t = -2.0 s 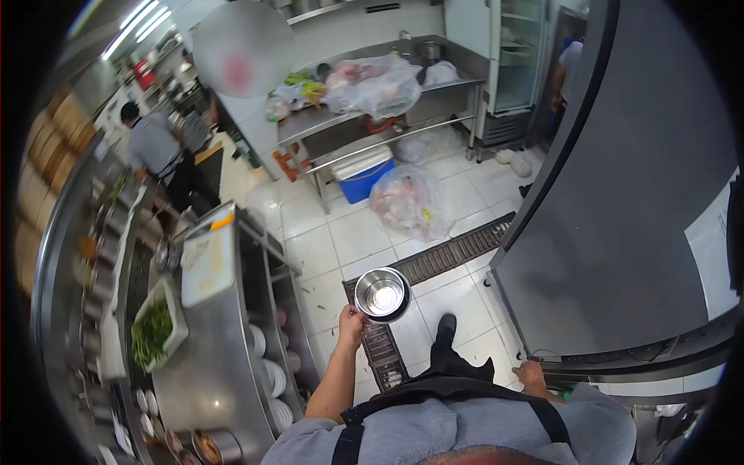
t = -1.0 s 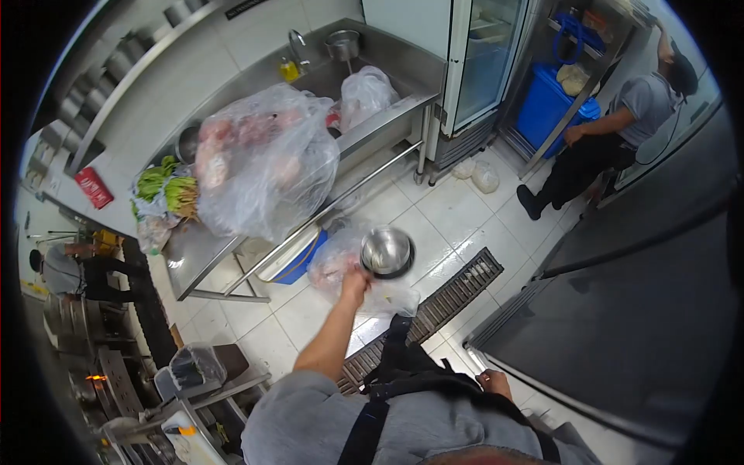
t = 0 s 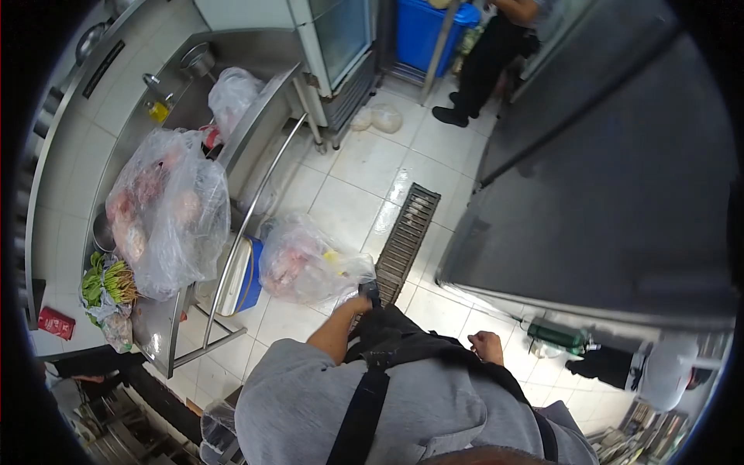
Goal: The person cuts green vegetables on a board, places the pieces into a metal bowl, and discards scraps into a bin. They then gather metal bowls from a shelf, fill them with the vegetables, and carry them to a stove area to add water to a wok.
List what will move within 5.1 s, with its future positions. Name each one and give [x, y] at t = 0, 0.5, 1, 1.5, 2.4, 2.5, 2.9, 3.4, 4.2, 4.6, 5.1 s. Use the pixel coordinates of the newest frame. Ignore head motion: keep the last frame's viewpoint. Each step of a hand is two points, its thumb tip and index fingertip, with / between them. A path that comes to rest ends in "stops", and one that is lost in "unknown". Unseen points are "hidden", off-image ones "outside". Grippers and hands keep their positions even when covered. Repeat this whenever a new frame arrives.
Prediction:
left hand: [365, 300]/[360, 298] [404, 314]/[399, 307] [479, 367]/[480, 362] [518, 348]/[516, 342] [576, 384]/[574, 380] [574, 386]/[572, 382] [567, 388]/[565, 386] [597, 410]/[595, 410] [600, 428]/[598, 426] [600, 420]/[599, 418] [602, 418]/[601, 417]
right hand: [471, 337]/[473, 341] [495, 432]/[493, 430] [456, 446]/[454, 444] [529, 454]/[526, 454] [543, 463]/[541, 463] [559, 463]/[558, 462] outside outside outside outside outside

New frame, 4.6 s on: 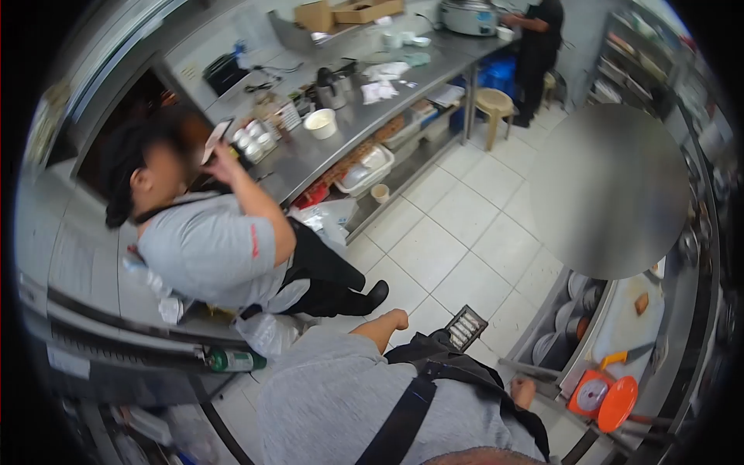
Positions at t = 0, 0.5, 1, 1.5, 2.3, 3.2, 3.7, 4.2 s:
left hand: [399, 326]/[397, 326] [420, 308]/[422, 307] [524, 421]/[522, 416] [556, 445]/[554, 439] outside/[609, 463] [627, 446]/[625, 445] [653, 437]/[650, 438] [644, 403]/[640, 405]
right hand: [512, 382]/[514, 383] [495, 437]/[492, 440] outside outside outside outside unknown

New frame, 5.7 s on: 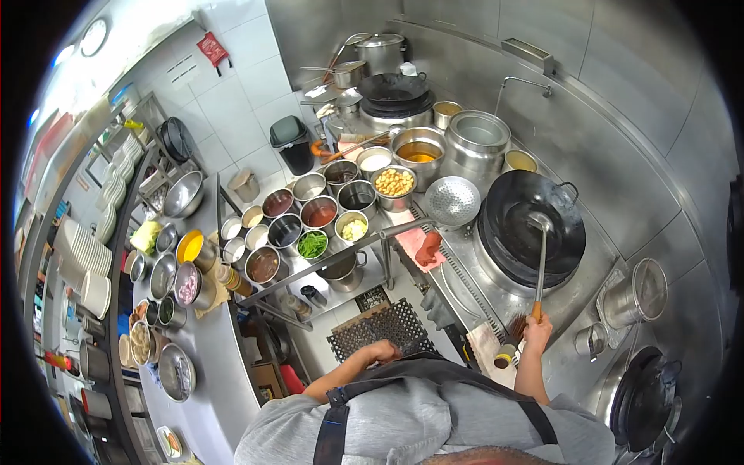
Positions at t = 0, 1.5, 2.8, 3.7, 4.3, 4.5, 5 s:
long steel ladle with wooden handle: [542, 265] [451, 119] [481, 129] [496, 97] [471, 118] [475, 125] [478, 123]
left hand: [399, 356]/[401, 356] [447, 139]/[443, 143] [479, 129]/[480, 132] [493, 102]/[491, 101] [458, 126]/[455, 126] [462, 133]/[459, 133] [471, 117]/[470, 118]
right hand: [529, 318]/[533, 311] [488, 363]/[485, 369] [459, 403]/[455, 407] [443, 399]/[440, 401] [453, 396]/[449, 399] [446, 404]/[442, 407] [457, 398]/[453, 401]

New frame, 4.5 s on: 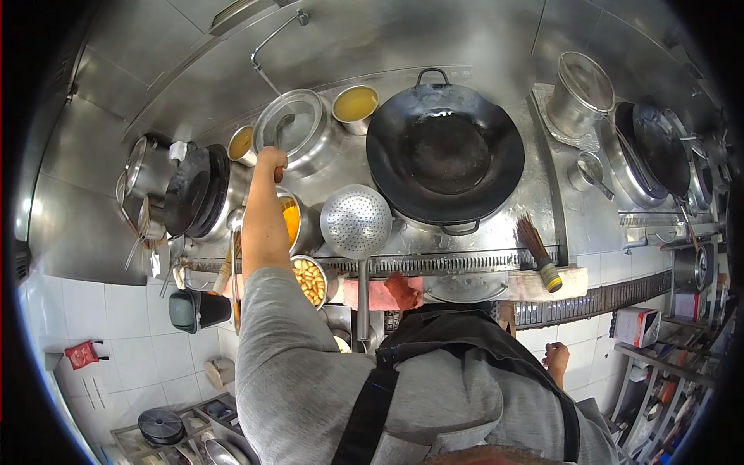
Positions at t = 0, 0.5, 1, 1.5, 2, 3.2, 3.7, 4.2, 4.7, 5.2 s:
long steel ladle with wooden handle: [281, 139] [283, 139] [290, 98] [342, 33] [343, 116] [497, 206] [514, 211] [511, 196] [512, 203] [512, 203]
left hand: [282, 162]/[279, 165] [270, 145]/[272, 148] [291, 87]/[288, 92] [371, 45]/[368, 48] [355, 145]/[356, 145] [507, 257]/[516, 240] [516, 310]/[514, 293] [512, 314]/[504, 293] [343, 343]/[338, 346] [314, 352]/[314, 352]
right hand: [549, 346]/[548, 348] [550, 333]/[549, 337] [542, 350]/[542, 352] [552, 350]/[551, 351] [571, 327]/[570, 329] [507, 290]/[508, 265] [571, 269]/[579, 254] [544, 279]/[548, 263] [555, 282]/[559, 265] [567, 290]/[575, 280]

